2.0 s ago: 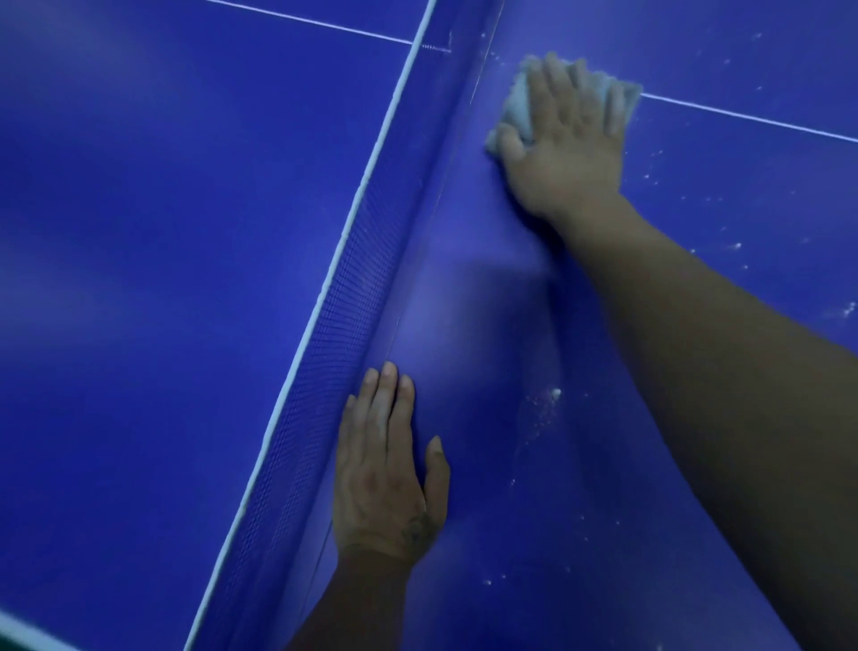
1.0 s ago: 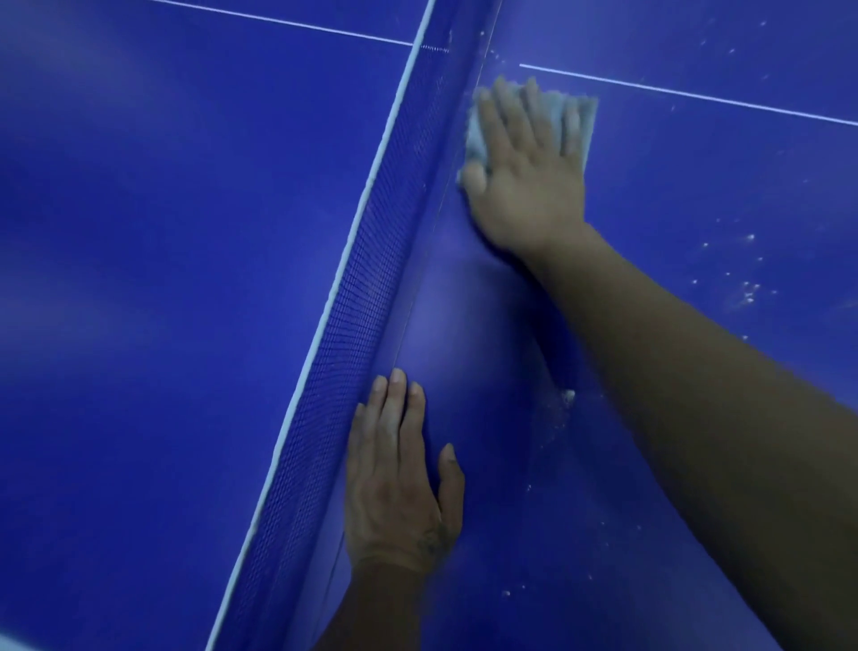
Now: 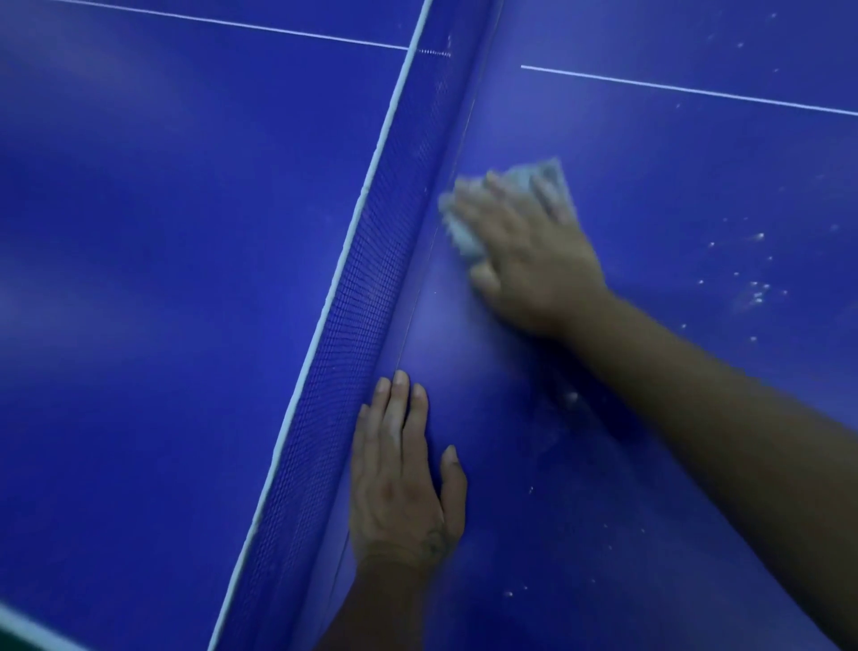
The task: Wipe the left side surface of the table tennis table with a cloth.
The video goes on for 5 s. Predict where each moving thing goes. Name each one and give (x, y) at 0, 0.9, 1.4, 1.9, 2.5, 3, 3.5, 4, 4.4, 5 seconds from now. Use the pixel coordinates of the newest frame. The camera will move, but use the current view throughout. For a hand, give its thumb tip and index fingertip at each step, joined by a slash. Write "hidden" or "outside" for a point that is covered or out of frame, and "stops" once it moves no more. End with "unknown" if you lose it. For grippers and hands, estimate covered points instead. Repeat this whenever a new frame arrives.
light blue cloth: (509, 212) (724, 239) (691, 299) (549, 368) (558, 413) (528, 477) (601, 361) (511, 465) (563, 441) (581, 526)
left hand: (441, 441)/(408, 387) (443, 442)/(411, 387) (432, 439)/(407, 389) (426, 441)/(406, 390) (426, 441)/(410, 393) (407, 498)/(398, 438) (399, 535)/(391, 474) (389, 530)/(384, 474) stops
right hand: (481, 258)/(457, 200) (664, 251)/(714, 181) (626, 322)/(649, 251) (510, 398)/(506, 337) (512, 416)/(527, 359) (479, 481)/(501, 425) (547, 348)/(585, 296) (464, 485)/(473, 425) (508, 427)/(543, 376) (526, 515)/(562, 463)

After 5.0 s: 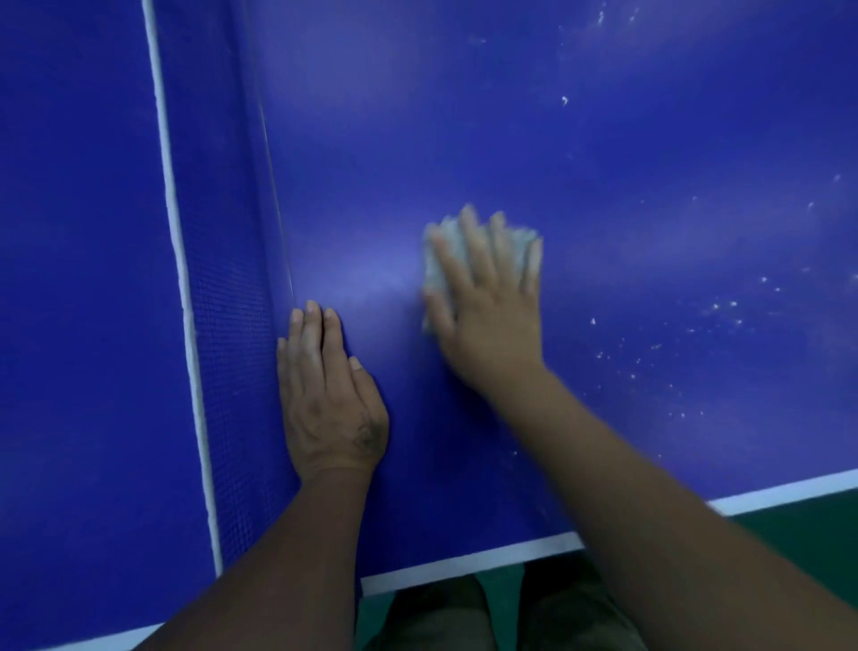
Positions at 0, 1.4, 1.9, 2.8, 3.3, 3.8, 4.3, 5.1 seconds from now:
light blue cloth: (480, 266) (565, 489) (614, 425) (676, 440) (559, 449) (551, 472) (703, 406) (602, 359)
left hand: (339, 359)/(314, 314) (348, 361)/(322, 317) (466, 275)/(418, 234) (465, 275)/(419, 234) (464, 274)/(419, 234) (465, 274)/(419, 234) (467, 273)/(420, 232) (471, 205)/(418, 167)
right hand: (439, 281)/(447, 228) (531, 526)/(509, 476) (575, 453)/(589, 387) (642, 451)/(681, 393) (519, 477)/(519, 410) (511, 502)/(512, 439) (660, 397)/(692, 354) (574, 385)/(553, 332)

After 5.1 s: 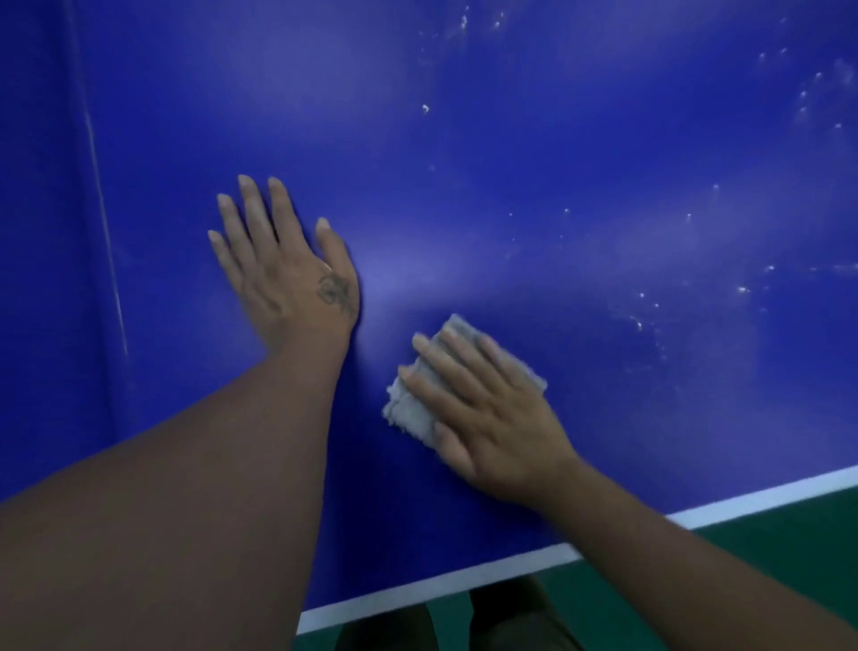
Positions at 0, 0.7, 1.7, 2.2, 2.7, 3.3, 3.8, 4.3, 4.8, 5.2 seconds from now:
light blue cloth: (463, 384) (504, 166) (381, 131) (358, 125) (434, 66) outside outside outside outside outside
left hand: (314, 221)/(256, 181) (307, 221)/(261, 185) (297, 227)/(266, 186) (297, 233)/(264, 193) (302, 232)/(270, 193) (308, 239)/(274, 202) (309, 233)/(273, 197) (305, 232)/(267, 191) (306, 235)/(270, 201) (301, 229)/(268, 198)
right hand: (436, 412)/(409, 357) (476, 159)/(494, 118) (370, 154)/(355, 125) (331, 153)/(321, 109) (391, 80)/(414, 34) outside outside outside outside outside

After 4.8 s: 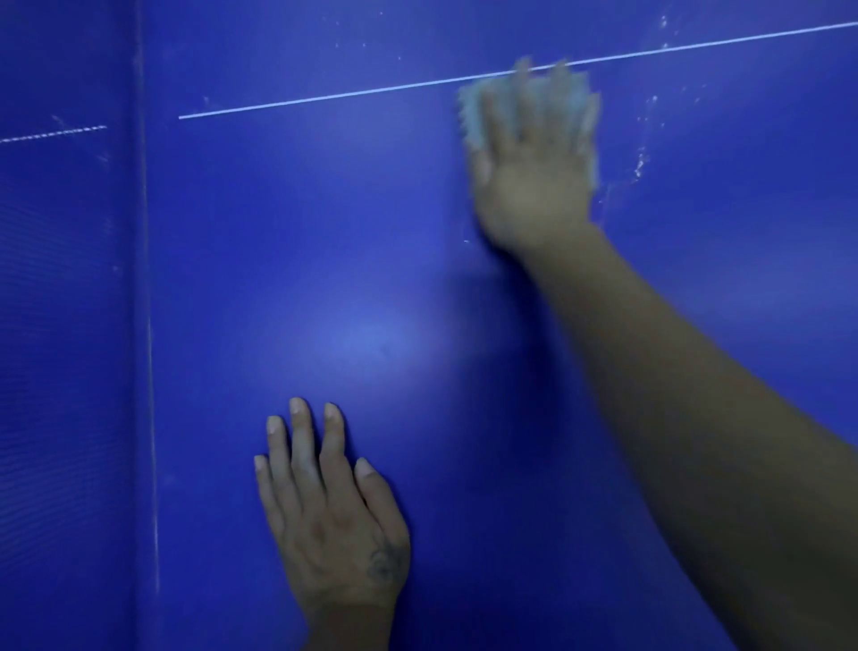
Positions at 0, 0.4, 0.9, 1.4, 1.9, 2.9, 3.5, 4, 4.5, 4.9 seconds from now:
light blue cloth: (530, 132) (631, 171) (486, 271) (584, 274) (717, 307) (777, 399) (824, 471) (834, 563) outside outside
left hand: (355, 462)/(320, 413) (349, 462)/(318, 416) (446, 432)/(394, 383) (437, 436)/(389, 388) (435, 436)/(392, 390) (434, 436)/(393, 389) (437, 430)/(392, 382) (443, 447)/(410, 393) (699, 452)/(670, 381) (696, 449)/(669, 379)
right hand: (488, 137)/(491, 78) (590, 170)/(608, 113) (438, 305)/(433, 243) (539, 294)/(535, 231) (665, 304)/(696, 244) (724, 408)/(762, 341) (745, 466)/(795, 410) (765, 555)/(816, 494) (853, 598)/outside outside/(813, 640)

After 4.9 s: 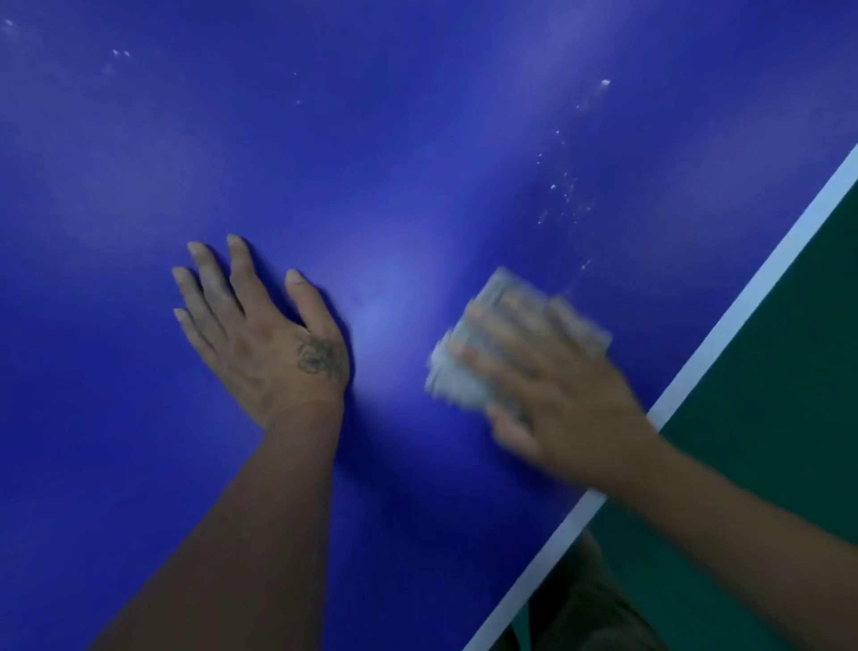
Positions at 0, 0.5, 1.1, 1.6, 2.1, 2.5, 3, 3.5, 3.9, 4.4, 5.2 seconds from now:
light blue cloth: (516, 349) (495, 487) (473, 488) (498, 512) (592, 297) (533, 470) (511, 444) (525, 255) (476, 61) (341, 70) outside
left hand: (281, 278)/(218, 247) (275, 279)/(216, 247) (279, 277)/(217, 246) (277, 279)/(215, 244) (278, 278)/(214, 243) (281, 278)/(216, 244) (278, 274)/(212, 243) (274, 279)/(217, 250) (280, 287)/(224, 252) (284, 291)/(233, 258) (287, 294)/(230, 259)
right hand: (496, 391)/(467, 327) (501, 531)/(442, 482) (463, 543)/(419, 478) (477, 565)/(446, 498) (550, 323)/(562, 258) (497, 518)/(480, 455) (485, 495)/(455, 441) (502, 303)/(477, 240) (448, 110)/(441, 36) (326, 122)/(288, 67) (219, 15)/outside

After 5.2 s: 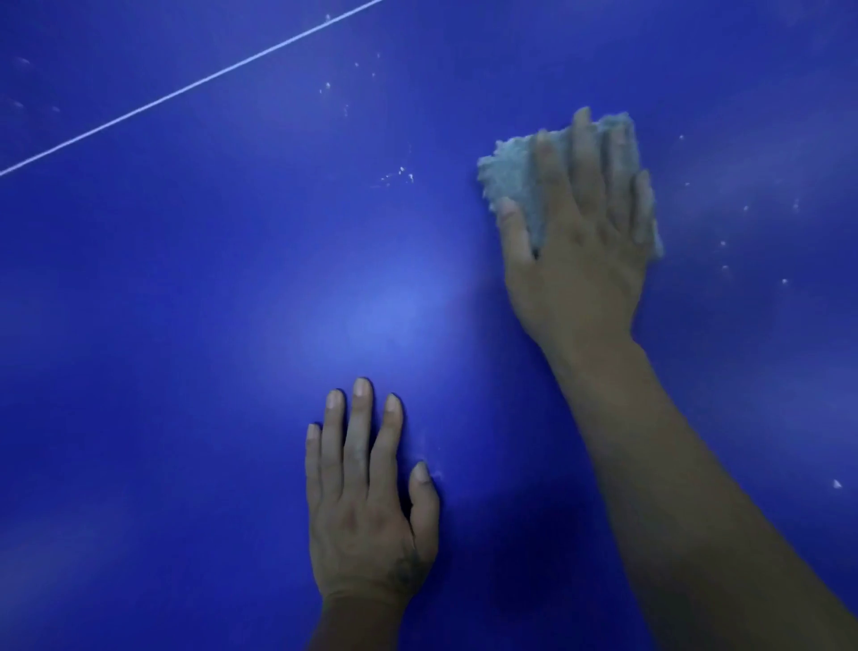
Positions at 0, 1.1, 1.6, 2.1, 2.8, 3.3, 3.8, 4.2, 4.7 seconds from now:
light blue cloth: (571, 192) (272, 171) (654, 76) (551, 106) (739, 179) (790, 283) (747, 367) (790, 404) (828, 508)
left hand: (410, 460)/(381, 398) (414, 464)/(388, 406) (413, 458)/(381, 393) (414, 463)/(385, 398) (412, 464)/(381, 401) (418, 457)/(395, 399) (534, 584)/(551, 521) stops
right hand: (518, 205)/(552, 138) (220, 215)/(204, 139) (572, 66)/(633, 2) (498, 129)/(507, 61) (672, 175)/(715, 104) (727, 275)/(767, 206) (685, 369)/(708, 297) (723, 412)/(737, 339) (766, 507)/(779, 436)

